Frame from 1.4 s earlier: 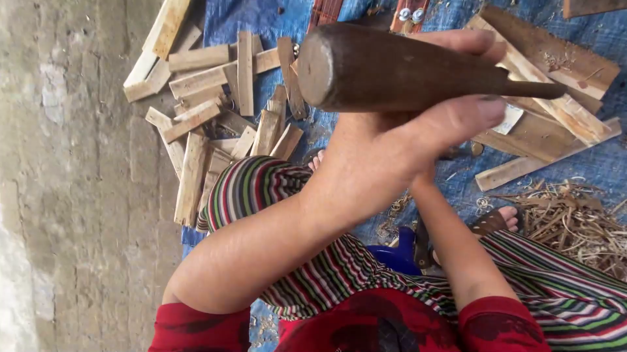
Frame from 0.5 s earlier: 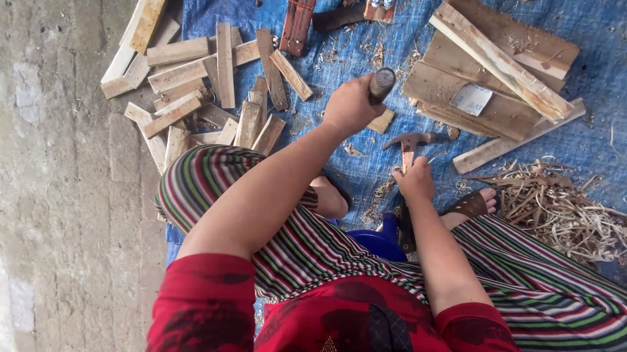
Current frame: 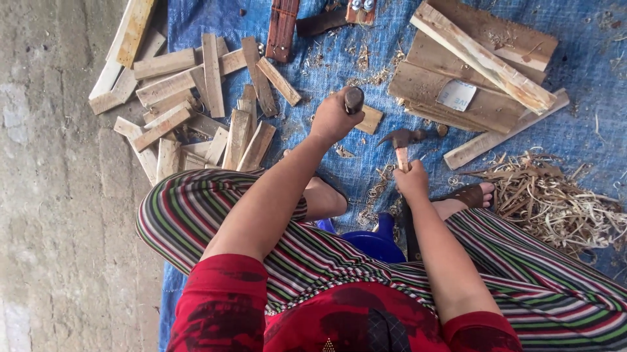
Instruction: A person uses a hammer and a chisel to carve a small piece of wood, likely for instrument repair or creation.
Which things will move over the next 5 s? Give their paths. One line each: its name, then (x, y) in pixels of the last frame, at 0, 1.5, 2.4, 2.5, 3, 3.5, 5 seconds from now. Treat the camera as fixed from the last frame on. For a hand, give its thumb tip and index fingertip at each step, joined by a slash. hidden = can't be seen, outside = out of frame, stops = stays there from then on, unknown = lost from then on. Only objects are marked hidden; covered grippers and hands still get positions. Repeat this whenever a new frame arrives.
chisel with dark wooden handle: (353, 102) (362, 102) (361, 104) (362, 104) (368, 111) (368, 116) (352, 122)
claw hammer: (403, 162) (425, 147) (423, 144) (428, 142) (407, 146) (414, 145) (385, 150)
small wood piece with carved circle: (365, 118) (365, 118) (365, 118) (365, 118) (365, 118) (365, 118) (376, 104)
left hand: (364, 116)/(356, 96) (375, 116)/(368, 96) (374, 118)/(365, 99) (373, 117)/(366, 99) (377, 124)/(369, 104) (372, 130)/(368, 111) (343, 145)/(338, 136)
right hand: (398, 171)/(404, 170) (418, 149)/(416, 169) (418, 148)/(412, 168) (423, 150)/(412, 163) (402, 160)/(398, 158) (410, 156)/(400, 162) (387, 151)/(382, 168)

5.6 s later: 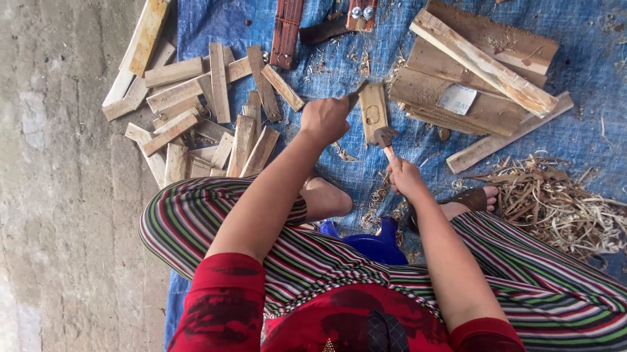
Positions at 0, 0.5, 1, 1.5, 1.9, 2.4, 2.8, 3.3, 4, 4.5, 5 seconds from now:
chisel with dark wooden handle: (351, 100) (343, 133) (357, 137) (358, 126) (363, 123) (364, 122) (362, 118) (360, 117) (367, 124) (367, 123) (364, 120)
claw hammer: (390, 154) (403, 154) (401, 154) (394, 164) (405, 154) (404, 153) (410, 148) (415, 154) (390, 141) (396, 138) (393, 136)
small wood piece with carved circle: (373, 111) (368, 135) (370, 135) (374, 133) (380, 124) stops
left hand: (341, 121)/(339, 106) (341, 143)/(334, 134) (351, 147)/(349, 139) (354, 139)/(361, 117) (357, 137)/(363, 116) (361, 138)/(365, 117) (373, 132)/(370, 109) (376, 130)/(372, 112) (387, 132)/(376, 125) (386, 131)/(374, 123) (382, 132)/(373, 123)
right hand: (393, 156)/(388, 173) (404, 153)/(400, 171) (402, 155)/(398, 171) (398, 164)/(397, 180) (406, 155)/(404, 169) (405, 157)/(403, 170) (409, 152)/(406, 164) (411, 174)/(403, 169) (391, 156)/(406, 158) (396, 153)/(405, 156) (394, 147)/(405, 150)

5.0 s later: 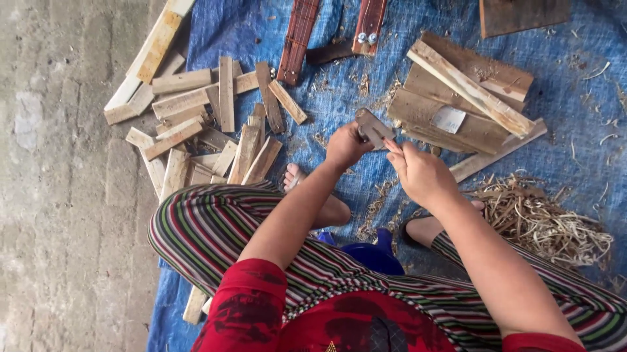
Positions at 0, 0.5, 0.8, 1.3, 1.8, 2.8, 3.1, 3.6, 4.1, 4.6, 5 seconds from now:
chisel with dark wooden handle: (361, 134) (360, 135) (355, 126) (344, 130) (338, 133) (359, 121) (378, 132) (389, 135) (389, 135) (371, 121) (356, 119)
claw hammer: (391, 146) (393, 152) (410, 154) (399, 163) (402, 163) (401, 162) (405, 159) (428, 155) (427, 156) (412, 158) (404, 161)
left hand: (377, 145)/(369, 137) (380, 142)/(371, 134) (376, 129)/(362, 121) (337, 123)/(327, 120) (324, 128)/(318, 124) (370, 127)/(364, 115) (389, 138)/(383, 124) (397, 144)/(388, 128) (397, 147)/(389, 129) (381, 133)/(371, 122) (363, 122)/(356, 110)
right hand: (393, 155)/(401, 160) (391, 162)/(397, 169) (408, 158)/(407, 173) (404, 164)/(397, 177) (402, 167)/(398, 182) (401, 166)/(399, 178) (408, 163)/(400, 178) (425, 169)/(422, 164) (420, 165)/(417, 171) (414, 160)/(406, 176) (404, 163)/(398, 180)

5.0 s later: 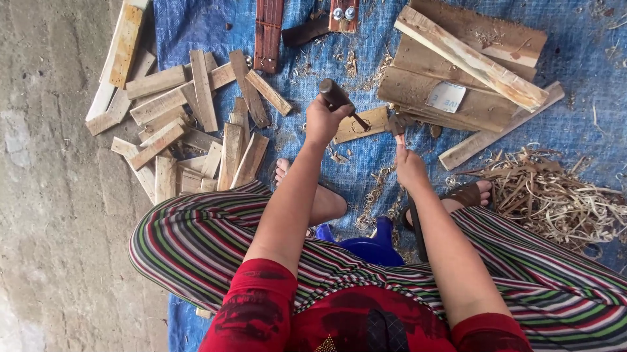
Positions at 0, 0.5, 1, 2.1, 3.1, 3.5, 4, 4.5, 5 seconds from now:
chisel with dark wooden handle: (343, 105) (326, 106) (330, 106) (391, 124) (393, 121) (375, 117) (361, 103) (322, 115) (351, 106)
claw hammer: (401, 144) (403, 145) (403, 143) (484, 155) (439, 159) (466, 152) (400, 156) stops
small wood piece with carved circle: (361, 125) (361, 125) (363, 118) hidden hidden (379, 138) stops
left hand: (351, 108)/(343, 94) (324, 98)/(313, 96) (330, 99)/(318, 98) (385, 137)/(400, 124) (390, 135)/(396, 114) (389, 121)/(368, 113) (381, 111)/(362, 101) (313, 100)/(304, 110) (365, 114)/(368, 105)
right hand: (401, 146)/(396, 164) (400, 147)/(398, 167) (403, 146)/(399, 163) (483, 172)/(451, 184) (437, 172)/(420, 186) (463, 168)/(440, 178) (399, 163)/(401, 176) (403, 159)/(403, 176) (404, 161)/(401, 178)

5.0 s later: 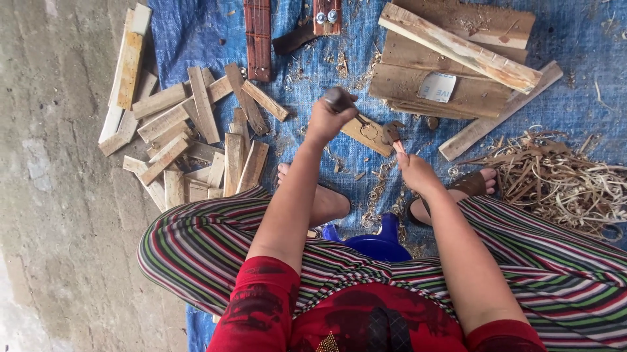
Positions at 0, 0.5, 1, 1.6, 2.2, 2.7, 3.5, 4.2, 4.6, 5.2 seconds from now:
chisel with dark wooden handle: (343, 105) (370, 114) (375, 113) (360, 100) (323, 103) (341, 96) (375, 116) (373, 106) (363, 106) (326, 118)
claw hammer: (400, 149) (468, 147) (444, 159) (408, 146) (404, 147) (404, 146) (408, 146) (415, 136) (404, 144) (403, 146)
left hand: (357, 111)/(359, 101) (380, 126)/(374, 113) (384, 127)/(378, 111) (376, 110)/(362, 102) (319, 90)/(310, 95) (355, 100)/(349, 89) (379, 127)/(375, 108) (381, 117)/(370, 106) (380, 115)/(359, 108) (309, 95)/(303, 97)
right hand: (401, 154)/(401, 172) (456, 162)/(431, 163) (415, 163)/(408, 166) (407, 152)/(404, 166) (402, 151)/(403, 168) (403, 152)/(403, 168) (411, 153)/(406, 165) (416, 146)/(405, 164) (404, 148)/(402, 165) (401, 149)/(403, 160)

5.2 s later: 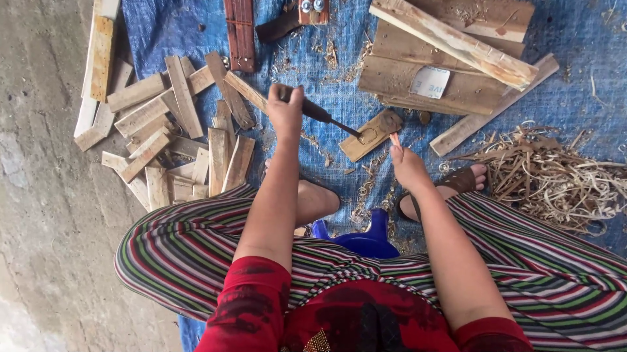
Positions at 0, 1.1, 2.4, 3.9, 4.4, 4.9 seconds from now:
chisel with dark wooden handle: (316, 112) (353, 111) (373, 126) (344, 105) (318, 126) (332, 115)
claw hammer: (396, 142) (397, 139) (461, 202) (404, 148) stops
left hand: (298, 88)/(291, 89) (372, 116)/(356, 103) (388, 136)/(374, 122) (360, 115)/(361, 102) (324, 118)/(315, 120) (349, 116)/(339, 111)
right hand: (394, 145)/(396, 155) (396, 142)/(396, 159) (404, 182)/(400, 178) (406, 152)/(402, 171) stops

